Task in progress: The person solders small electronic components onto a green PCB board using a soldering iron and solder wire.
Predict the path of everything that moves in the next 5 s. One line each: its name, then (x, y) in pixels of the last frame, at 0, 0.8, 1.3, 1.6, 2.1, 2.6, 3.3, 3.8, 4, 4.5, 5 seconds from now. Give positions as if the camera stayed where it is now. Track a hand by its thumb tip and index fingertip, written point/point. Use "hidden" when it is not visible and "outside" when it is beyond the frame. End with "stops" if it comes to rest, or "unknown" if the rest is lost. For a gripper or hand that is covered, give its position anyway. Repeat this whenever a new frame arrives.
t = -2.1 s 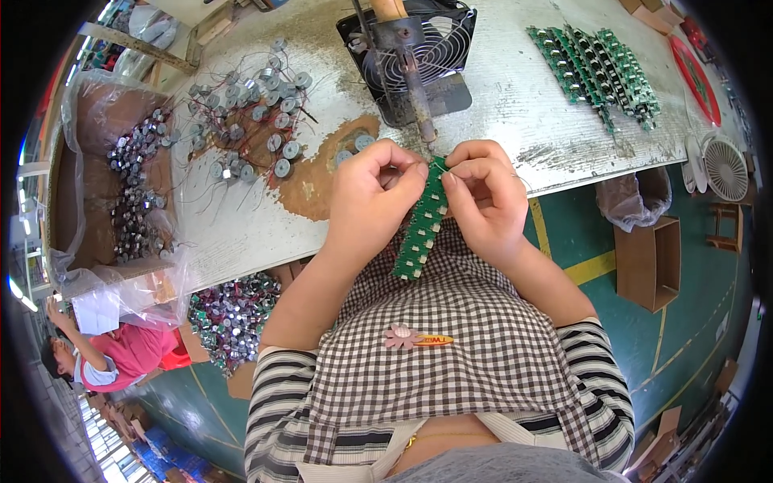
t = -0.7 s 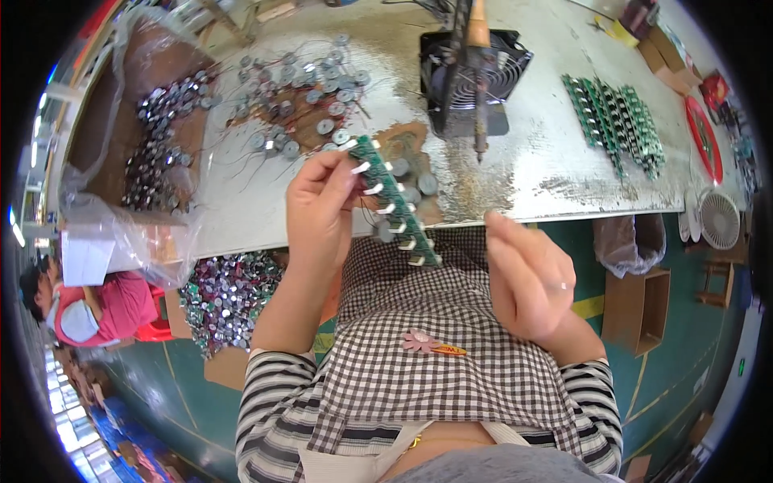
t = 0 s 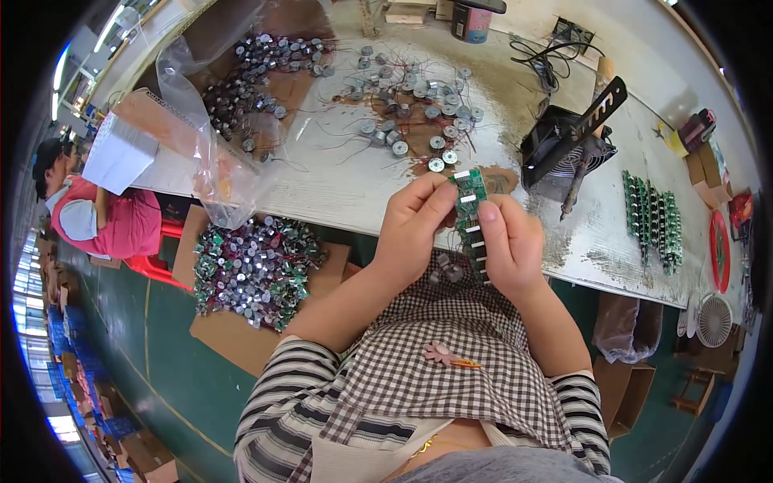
green circuit board strip with wired motors: (471, 215) (449, 190) (439, 177) (446, 162) (465, 187) (360, 249) hidden hidden hidden hidden hidden
green circuit board strip: hidden hidden hidden hidden hidden hidden hidden hidden (656, 248) (613, 248) (550, 248)
left hand: (447, 184)/(457, 193) (428, 172)/(445, 165) (415, 170)/(425, 171) (422, 175)/(444, 174) (452, 188)/(465, 189) (352, 253)/(361, 251) (332, 248)/(329, 230) (522, 282)/(518, 291) (548, 286)/(547, 288) (561, 280)/(559, 286) (539, 254)/(536, 261)
right hand: (473, 212)/(478, 217) (459, 207)/(467, 204) (452, 206)/(462, 209) (466, 193)/(482, 207) (484, 210)/(479, 209) (446, 235)/(448, 227) (462, 264)/(445, 241) (554, 292)/(564, 283) (662, 251)/(672, 254) (650, 255)/(655, 257) (546, 287)/(552, 287)

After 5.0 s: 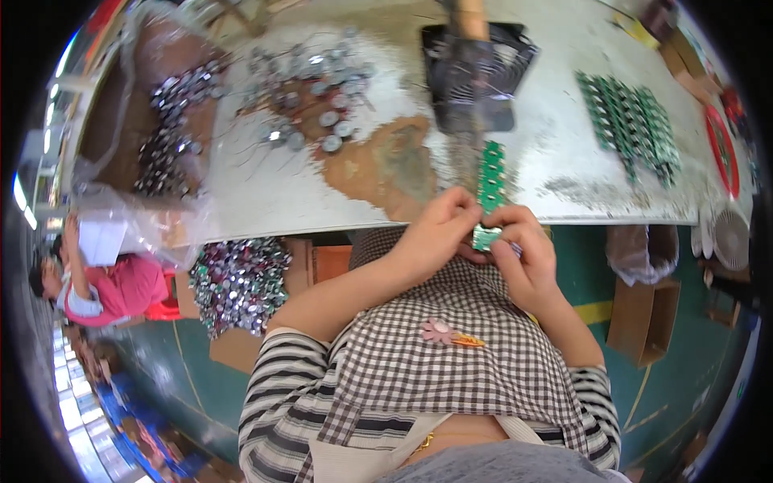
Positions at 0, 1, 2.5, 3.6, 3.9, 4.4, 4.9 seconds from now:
green circuit board strip: (489, 196) (529, 140) (520, 128) (516, 140) (519, 150) (513, 160) (518, 162)
small silver motor with wires: hidden (358, 182) (430, 226) hidden hidden (409, 137) (409, 137)
left hand: (479, 206)/(480, 213) (343, 129)/(351, 128) (466, 168)/(466, 169) (464, 180)/(460, 184) (470, 186)/(462, 185) (270, 92)/(262, 92) (261, 81)/(280, 82)
right hand: (493, 245)/(501, 244) (518, 190)/(520, 192) (500, 185)/(509, 185) (492, 196)/(502, 198) (504, 196)/(509, 197) (517, 182)/(518, 187) (516, 185)/(519, 191)

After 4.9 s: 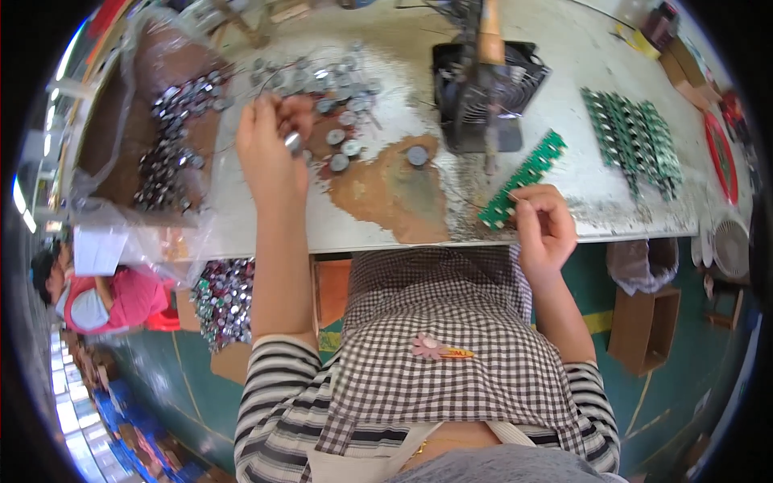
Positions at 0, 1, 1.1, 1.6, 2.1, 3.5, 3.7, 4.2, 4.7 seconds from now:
small silver motor with wires: (294, 141) (360, 197) (375, 211) hidden hidden (422, 253) (425, 252) (432, 237) hidden
left hand: (261, 99)/(281, 100) (351, 177)/(360, 157) (367, 174)/(374, 156) (338, 182)/(346, 139) (308, 147)/(313, 101) (449, 199)/(447, 200) (456, 201)/(453, 203) (453, 188)/(451, 186) (449, 179)/(441, 173)
right hand: (521, 203)/(524, 209) (508, 207)/(513, 215) (508, 204)/(514, 212) (505, 211)/(513, 217) (512, 203)/(517, 210) (501, 211)/(507, 211) (500, 213)/(509, 214) (504, 209)/(511, 212) (506, 207)/(515, 209)

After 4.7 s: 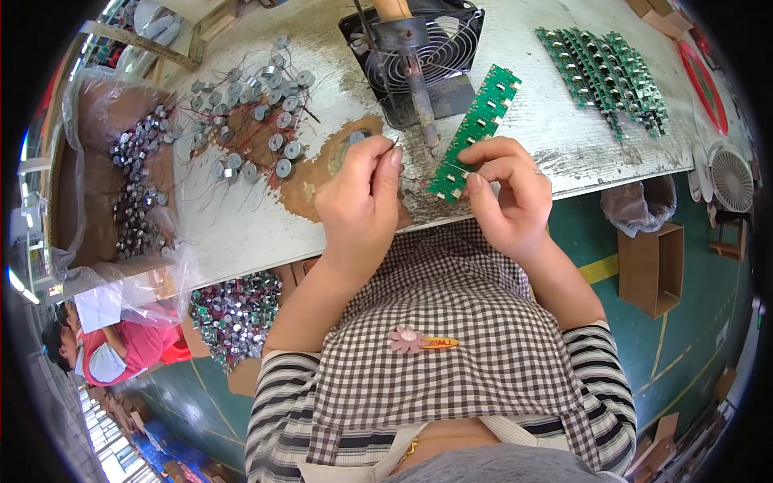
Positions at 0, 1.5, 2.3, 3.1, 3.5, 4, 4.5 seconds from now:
green circuit board strip: (475, 132) (471, 138) (474, 153) (475, 152) (476, 154) (456, 155) (460, 146)
left hand: (399, 159)/(391, 154) (429, 174)/(425, 175) (421, 176)/(408, 164) (157, 125)/(166, 118) (275, 142)/(295, 137) (398, 175)/(400, 173) (423, 164)/(417, 172)
right hand: (470, 176)/(481, 178) (464, 183)/(474, 185) (491, 165)/(494, 168) (491, 157)/(495, 165) (489, 160)/(491, 166) (465, 181)/(472, 183) (466, 176)/(477, 178)

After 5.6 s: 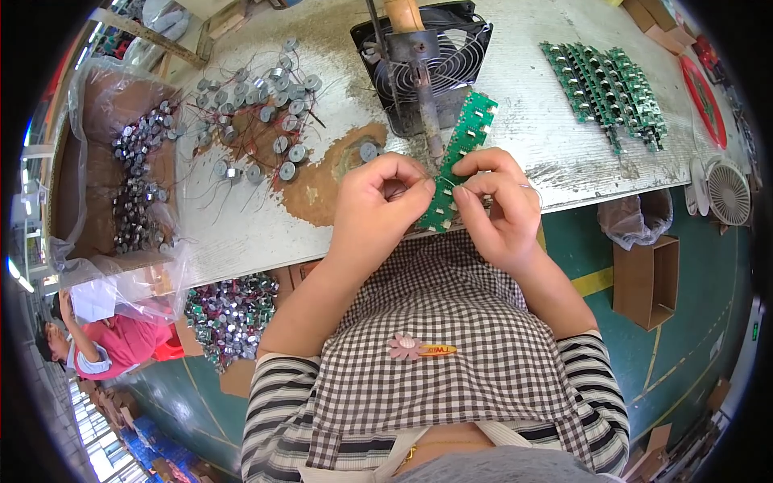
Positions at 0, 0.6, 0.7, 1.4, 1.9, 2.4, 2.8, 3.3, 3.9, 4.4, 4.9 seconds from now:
green circuit board strip: (459, 161) (465, 166) (467, 178) (459, 181) (460, 181) (454, 183) (442, 184) (450, 179) (451, 182) (450, 177) (463, 195)
left hand: (430, 185)/(422, 188) (440, 187)/(433, 187) (445, 192)/(439, 191) (298, 106)/(305, 95) (228, 91)/(229, 90) (294, 171)/(289, 167) (399, 187)/(403, 190) (428, 194)/(422, 189) (431, 192)/(425, 191) (428, 174)/(421, 179) (443, 193)/(434, 190)
right hand: (459, 191)/(468, 192) (467, 190)/(473, 191) (479, 190)/(486, 187) (488, 166)/(488, 173) (488, 166)/(489, 172) (479, 176)/(480, 181) (451, 195)/(456, 192) (458, 190)/(467, 188) (461, 195)/(471, 193) (459, 184)/(465, 183) (483, 181)/(490, 178)

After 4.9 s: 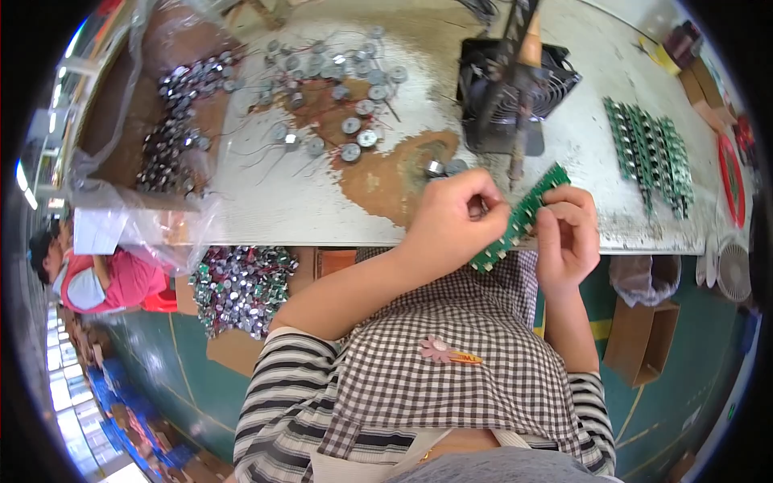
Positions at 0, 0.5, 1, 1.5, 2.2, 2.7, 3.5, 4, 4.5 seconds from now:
green circuit board strip: (521, 219) (505, 215) (505, 217) (499, 213) (507, 210) (505, 219) (503, 232) (493, 227) (493, 226)
small silver motor with wires: hidden hidden (341, 155) hidden hidden hidden hidden (432, 172) (432, 172)
left hand: (502, 213)/(495, 207) (345, 101)/(352, 92) (329, 83)/(343, 74) (458, 196)/(455, 201) (492, 188)/(489, 192) (494, 206)/(489, 208) (493, 211)/(490, 202) (390, 52)/(388, 53) (430, 198)/(427, 198)
right hand: (540, 211)/(548, 210) (542, 202)/(542, 203) (539, 203)/(540, 206) (517, 213)/(523, 215) (518, 206)/(528, 204) (517, 218)/(529, 216) (536, 208)/(542, 209) (533, 196)/(535, 201) (522, 212)/(528, 214)

